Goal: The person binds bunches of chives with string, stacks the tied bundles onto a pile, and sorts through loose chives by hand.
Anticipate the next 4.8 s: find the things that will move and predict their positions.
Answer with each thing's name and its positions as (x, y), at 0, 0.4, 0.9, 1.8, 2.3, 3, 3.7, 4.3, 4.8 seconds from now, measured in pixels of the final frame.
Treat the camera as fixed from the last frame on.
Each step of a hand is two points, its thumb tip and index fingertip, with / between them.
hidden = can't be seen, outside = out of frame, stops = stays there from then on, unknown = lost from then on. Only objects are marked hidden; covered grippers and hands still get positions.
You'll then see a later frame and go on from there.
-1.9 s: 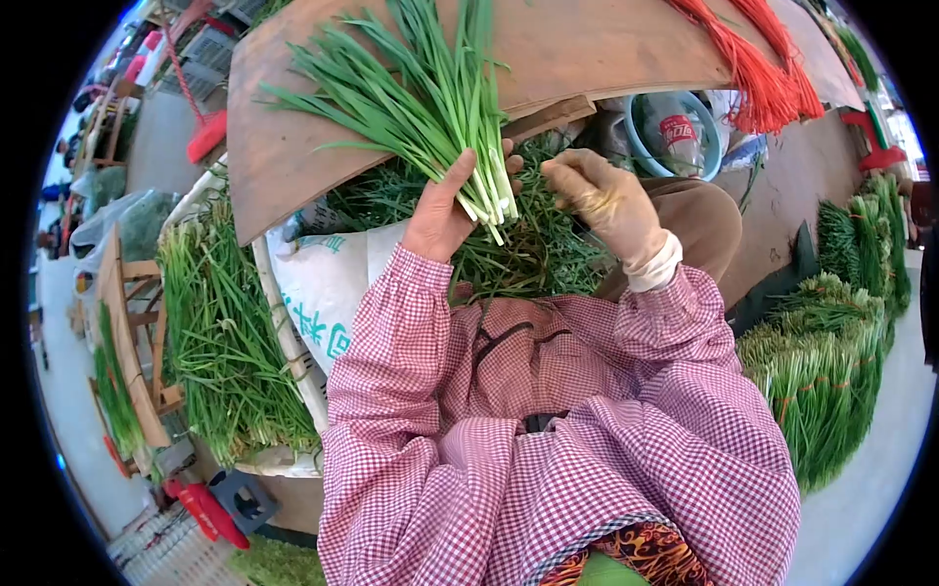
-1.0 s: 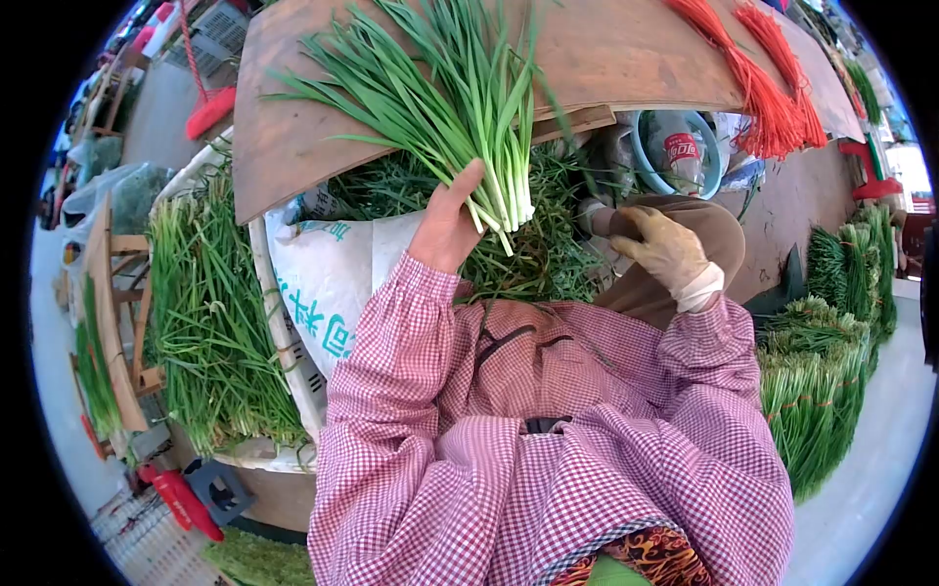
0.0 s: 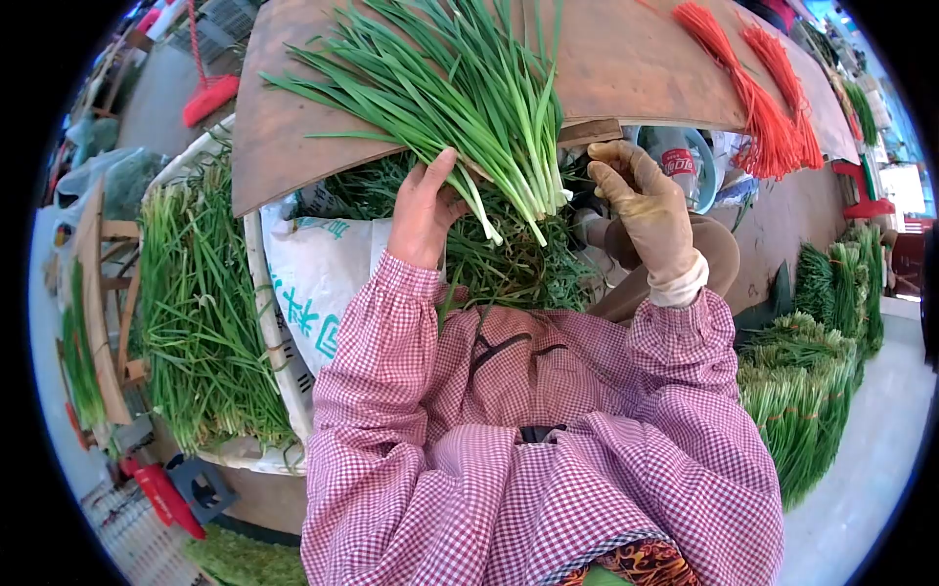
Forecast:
bunch of green chives: (467, 114) (445, 109) (459, 102) (453, 111) (451, 114) (485, 113) (485, 127) (485, 110) (483, 121)
left hand: (447, 152)/(459, 152) (433, 186)/(452, 186) (417, 187)/(436, 188) (428, 185)/(447, 192) (433, 192)/(452, 187) (393, 193)/(415, 190) (473, 191)/(484, 192) (476, 163)/(491, 171) (474, 169)/(487, 156)
right hand: (591, 173)/(594, 158) (474, 186)/(453, 162) (481, 203)/(477, 186) (470, 223)/(489, 212) (491, 179)/(496, 172) (628, 290)/(609, 291) (507, 257)/(503, 269) (539, 182)/(524, 190) (549, 188)/(529, 203)

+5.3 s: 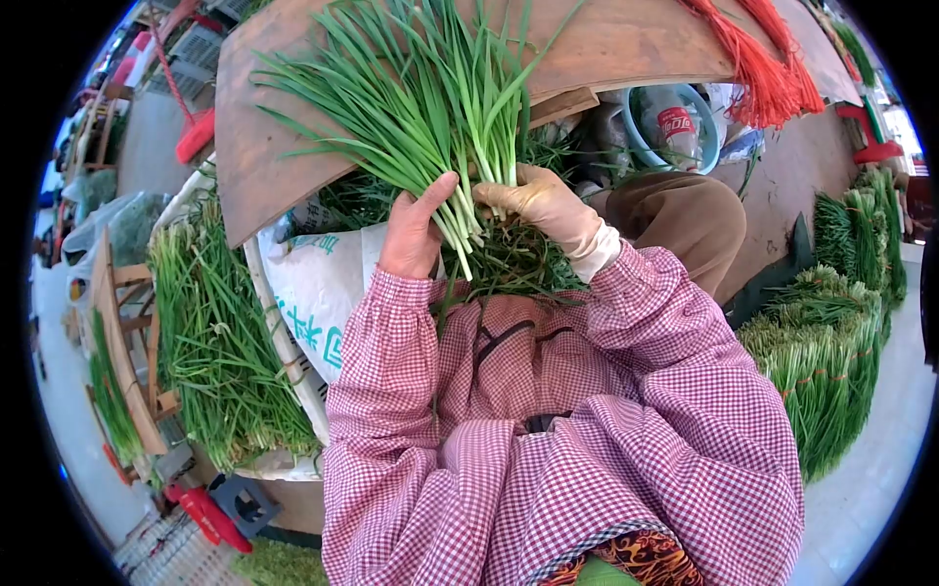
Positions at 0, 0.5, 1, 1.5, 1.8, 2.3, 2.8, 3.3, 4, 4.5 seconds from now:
bunch of green chives: (433, 120) (432, 121) (416, 106) (410, 120) (412, 131) (384, 136) (379, 143) (373, 155) (374, 150) (353, 149)
left hand: (448, 173)/(453, 163) (449, 181)/(448, 170) (426, 171)/(431, 174) (464, 185)/(480, 177) (470, 196)/(477, 179) (437, 210)/(454, 192) (455, 211)/(463, 197) (455, 212)/(460, 198) (455, 215)/(459, 199) (465, 220)/(468, 209)
right hand: (476, 187)/(469, 183) (481, 190)/(475, 194) (488, 193)/(480, 201) (464, 224)/(471, 256) (515, 207)/(519, 221) (514, 243)/(517, 249) (375, 48)/(369, 37) (373, 79)/(369, 67) (395, 89)/(406, 84) (397, 142)/(388, 143)

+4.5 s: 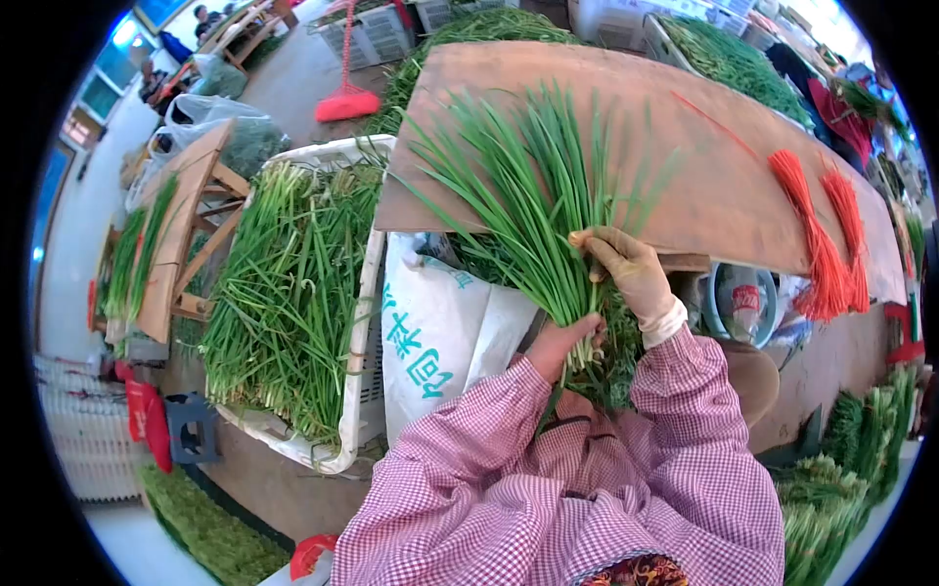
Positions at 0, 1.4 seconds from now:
bunch of green chives: (546, 223) (623, 245)
left hand: (593, 318)/(594, 311) (671, 279)/(680, 275)
right hand: (591, 240)/(578, 235) (703, 313)/(710, 292)

